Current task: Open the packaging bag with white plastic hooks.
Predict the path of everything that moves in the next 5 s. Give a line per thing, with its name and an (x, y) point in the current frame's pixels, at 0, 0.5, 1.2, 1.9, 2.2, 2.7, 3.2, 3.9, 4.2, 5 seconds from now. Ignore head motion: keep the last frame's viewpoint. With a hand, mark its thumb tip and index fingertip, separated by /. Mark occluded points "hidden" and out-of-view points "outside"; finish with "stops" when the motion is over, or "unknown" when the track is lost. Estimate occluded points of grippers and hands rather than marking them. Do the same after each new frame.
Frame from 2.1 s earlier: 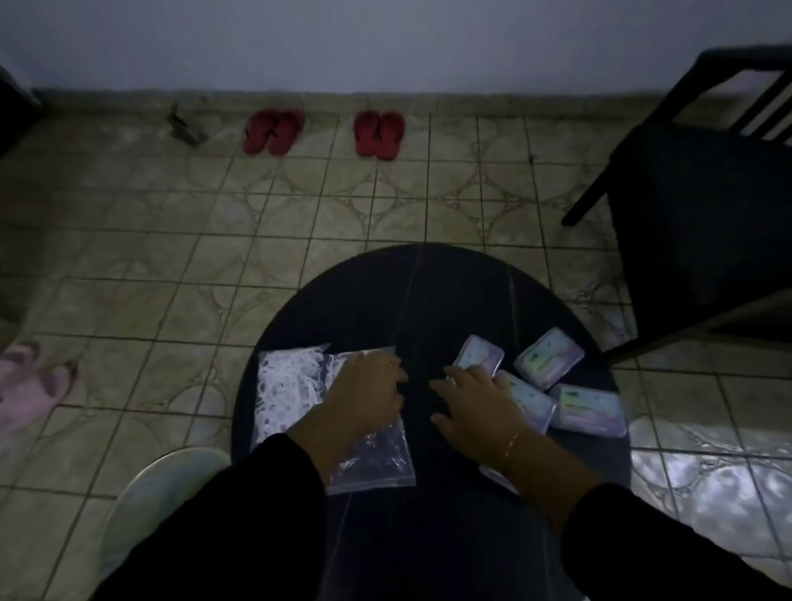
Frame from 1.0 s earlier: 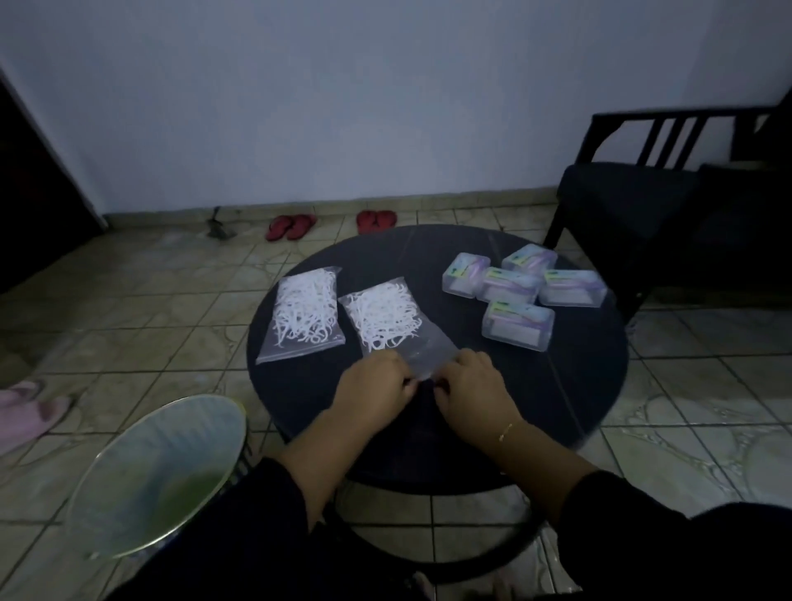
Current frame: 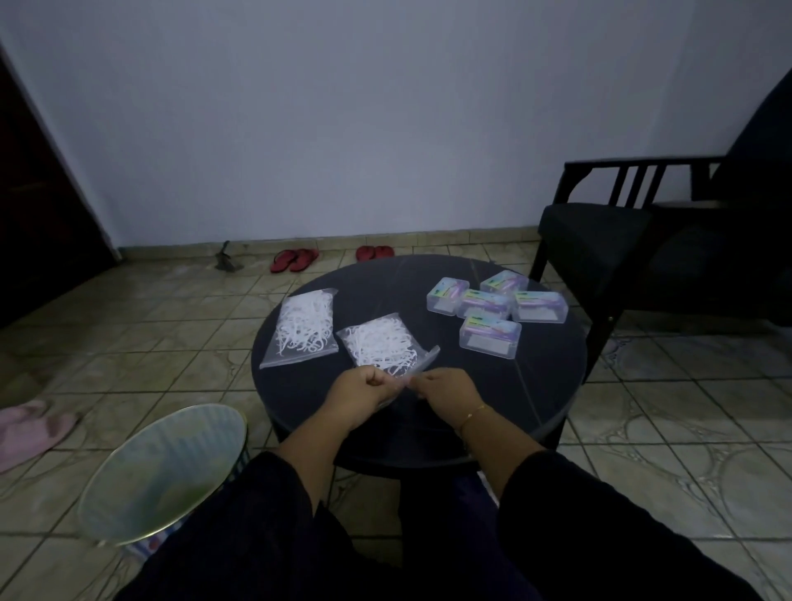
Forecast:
clear zip bag of white hooks: (386, 347) (384, 353) (414, 352) (418, 354) (411, 349) (389, 326) (379, 325) (383, 327) (382, 326) (377, 320)
left hand: (405, 384)/(397, 389) (386, 377)/(386, 381) (415, 352)/(400, 349) (406, 386)/(425, 315) (410, 382)/(414, 330) (364, 336)/(387, 291) (351, 333)/(372, 283) (351, 334)/(369, 289) (347, 328)/(363, 289) (331, 324)/(358, 279)
right hand: (408, 376)/(413, 390) (411, 385)/(423, 400) (461, 367)/(456, 369) (475, 337)/(468, 329) (447, 326)/(456, 345) (451, 361)/(432, 346) (405, 370)/(407, 368) (408, 366)/(410, 375) (403, 375)/(409, 352) (413, 360)/(411, 363)

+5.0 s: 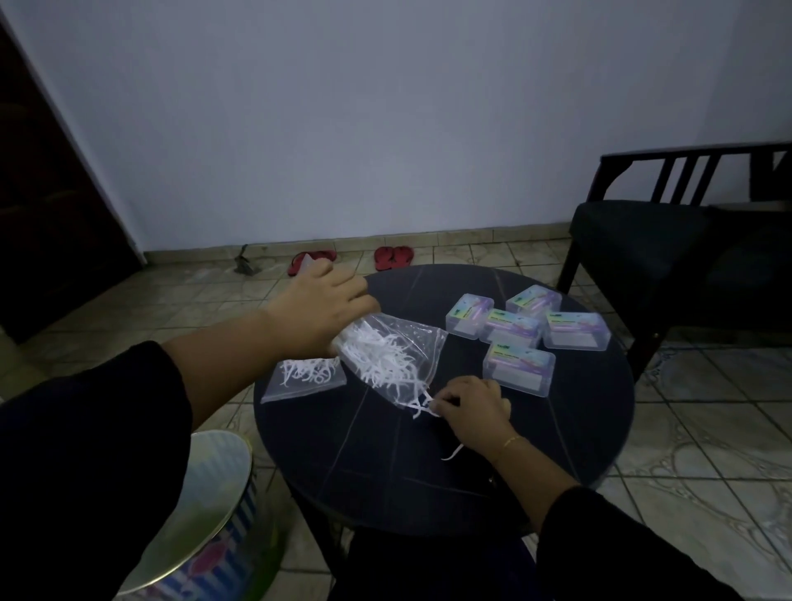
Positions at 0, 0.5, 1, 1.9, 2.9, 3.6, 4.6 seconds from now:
clear zip bag of white hooks: (387, 356) (386, 353) (392, 357) (383, 350) (375, 346) (370, 369) (329, 372)
pile of white plastic hooks: (421, 404) (431, 419) (428, 430) (429, 416) (436, 432) (442, 424) (446, 410)
left hand: (335, 360)/(366, 309) (336, 357)/(365, 309) (352, 359)/(377, 312) (355, 351)/(364, 306) (341, 353)/(353, 303) (347, 377)/(358, 328) (437, 462)/(437, 378)
right hand: (430, 398)/(428, 400) (435, 383)/(436, 400) (413, 379)/(414, 377) (430, 385)/(434, 394) (398, 403)/(423, 351) (423, 390)/(435, 374) (442, 463)/(459, 384)

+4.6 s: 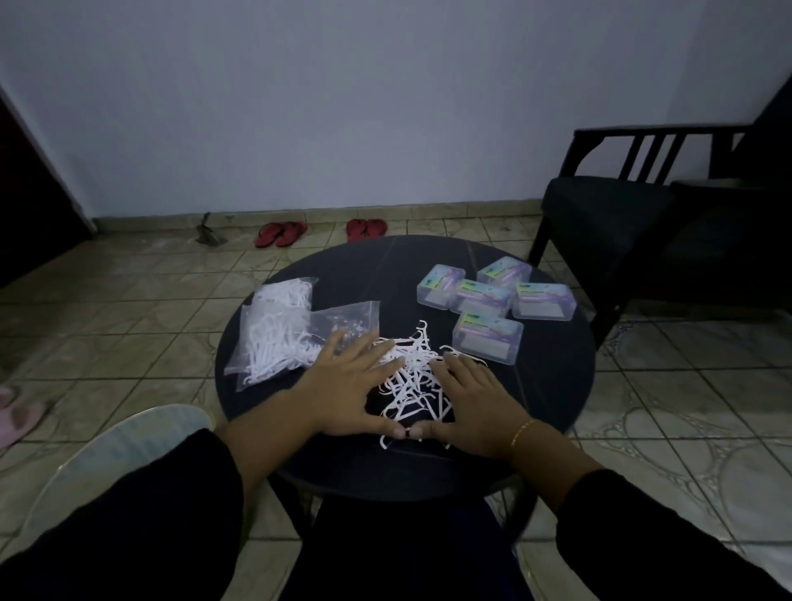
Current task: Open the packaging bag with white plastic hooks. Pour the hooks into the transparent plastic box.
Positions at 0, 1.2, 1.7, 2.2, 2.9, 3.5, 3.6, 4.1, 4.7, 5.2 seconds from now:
pile of white plastic hooks: (415, 378) (431, 375) (431, 375) (431, 375) (414, 368) (410, 367) (410, 368) (413, 366) (415, 354) (415, 354)
left hand: (405, 429)/(407, 348) (489, 354)/(463, 291) (486, 368)/(459, 292) (483, 365)/(451, 285) (411, 408)/(402, 360) (404, 396)/(397, 366) (401, 393)/(400, 369) (401, 387)/(398, 379) (404, 366)/(402, 361) (444, 330)/(439, 328)
right hand: (410, 429)/(429, 353) (483, 356)/(474, 324) (508, 301)/(506, 295) (502, 315)/(500, 299) (438, 412)/(435, 361) (431, 396)/(435, 376) (431, 394)/(438, 383) (447, 392)/(459, 389) (479, 321)/(483, 322) (507, 327)/(504, 323)

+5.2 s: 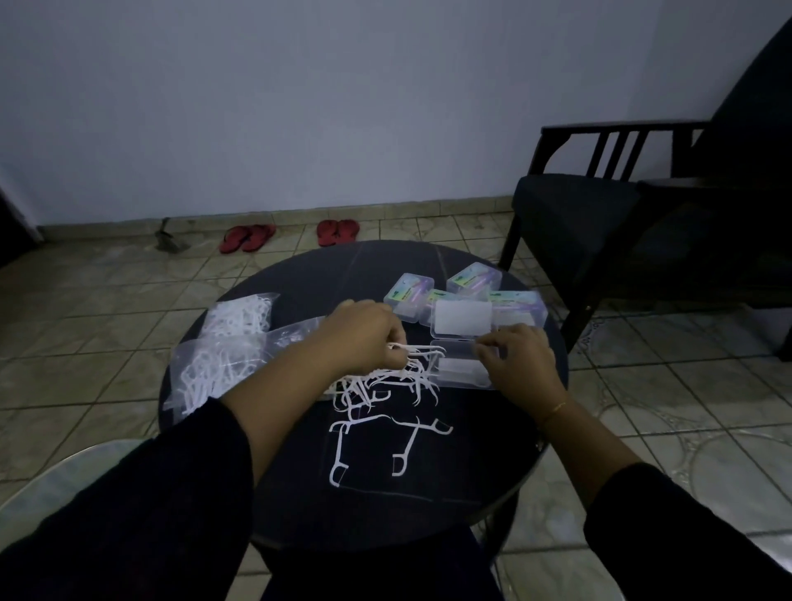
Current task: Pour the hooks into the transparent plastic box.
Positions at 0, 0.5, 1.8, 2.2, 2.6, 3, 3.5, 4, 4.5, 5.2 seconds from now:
left hand: (409, 351)/(405, 348) (426, 346)/(423, 352) (337, 455)/(354, 440) (362, 423)/(361, 401) (366, 417)/(361, 395) (368, 426)/(363, 412) (375, 432)/(369, 425) (379, 429)/(383, 412) (384, 417)/(397, 406) (467, 358)/(465, 346)
right hand: (476, 342)/(474, 337) (489, 345)/(487, 339) (398, 447)/(391, 433) (401, 416)/(399, 371) (400, 412)/(404, 398) (406, 424)/(417, 408) (409, 434)/(422, 416) (447, 345)/(458, 340) (486, 364)/(489, 365) (496, 354)/(492, 360)

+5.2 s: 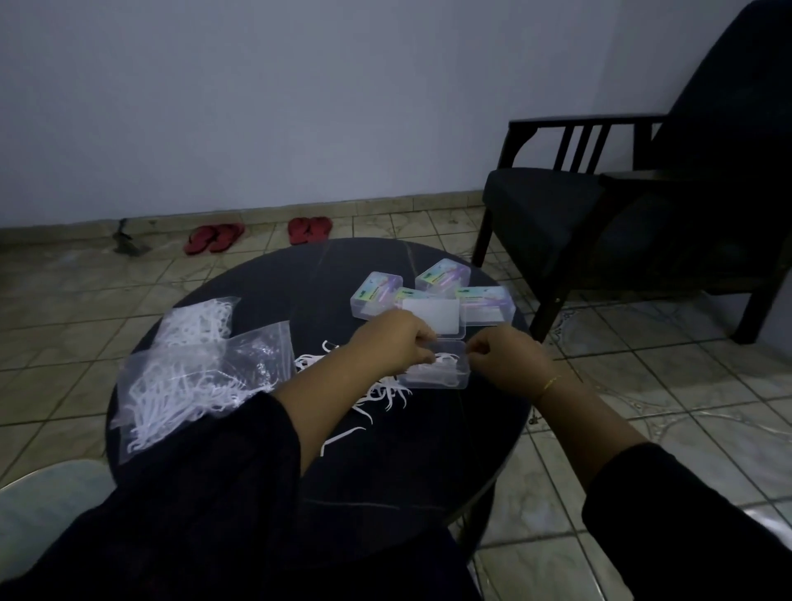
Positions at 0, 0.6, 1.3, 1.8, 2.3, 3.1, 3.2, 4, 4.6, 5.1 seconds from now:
transparent plastic box with hinged lid: (439, 357) (439, 357) (439, 357) (439, 357) (415, 351) (428, 354) stops
pile of white plastic hooks: (371, 390) (371, 390) (371, 390) (371, 390) (371, 390) (341, 390) (338, 390) (341, 399) (371, 403) (371, 403)
left hand: (435, 358)/(434, 346) (396, 342)/(407, 336) (404, 333)/(416, 325) (416, 347)/(427, 341) (365, 363)/(369, 346) (351, 407)/(352, 375) (351, 408)/(352, 371) (352, 408)/(354, 361) (370, 403)/(368, 378) (366, 391)/(375, 349)
right hand: (464, 352)/(460, 359) (455, 362)/(453, 367) (454, 357)/(449, 362) (448, 358)/(448, 344) (401, 362)/(403, 354) (357, 404)/(375, 370) (358, 400)/(371, 376) (365, 380)/(379, 374) (442, 334)/(459, 360) (447, 348)/(446, 336)

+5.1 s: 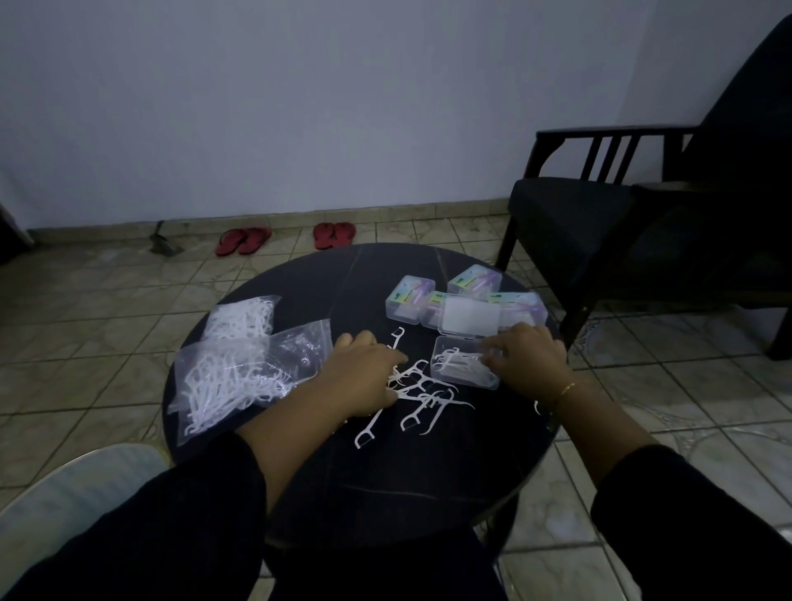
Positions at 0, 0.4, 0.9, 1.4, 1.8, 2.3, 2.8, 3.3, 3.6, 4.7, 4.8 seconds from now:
left hand: (404, 387)/(411, 349) (413, 382)/(408, 365) (416, 383)/(407, 377) (410, 390)/(399, 380) (404, 372)/(392, 354) (440, 344)/(430, 340) (471, 357)/(449, 346) (464, 347)/(462, 335) (440, 343)/(435, 337) (450, 343)/(453, 336) (441, 341)/(443, 332)
right hand: (482, 349)/(480, 338) (511, 367)/(519, 348) (510, 372)/(515, 372) (500, 379)/(507, 382) (515, 398)/(522, 390) (480, 415)/(496, 408) (489, 386)/(502, 380) (480, 346)/(490, 342) (458, 334)/(466, 337) (475, 355)/(468, 344) (474, 352)/(468, 341)

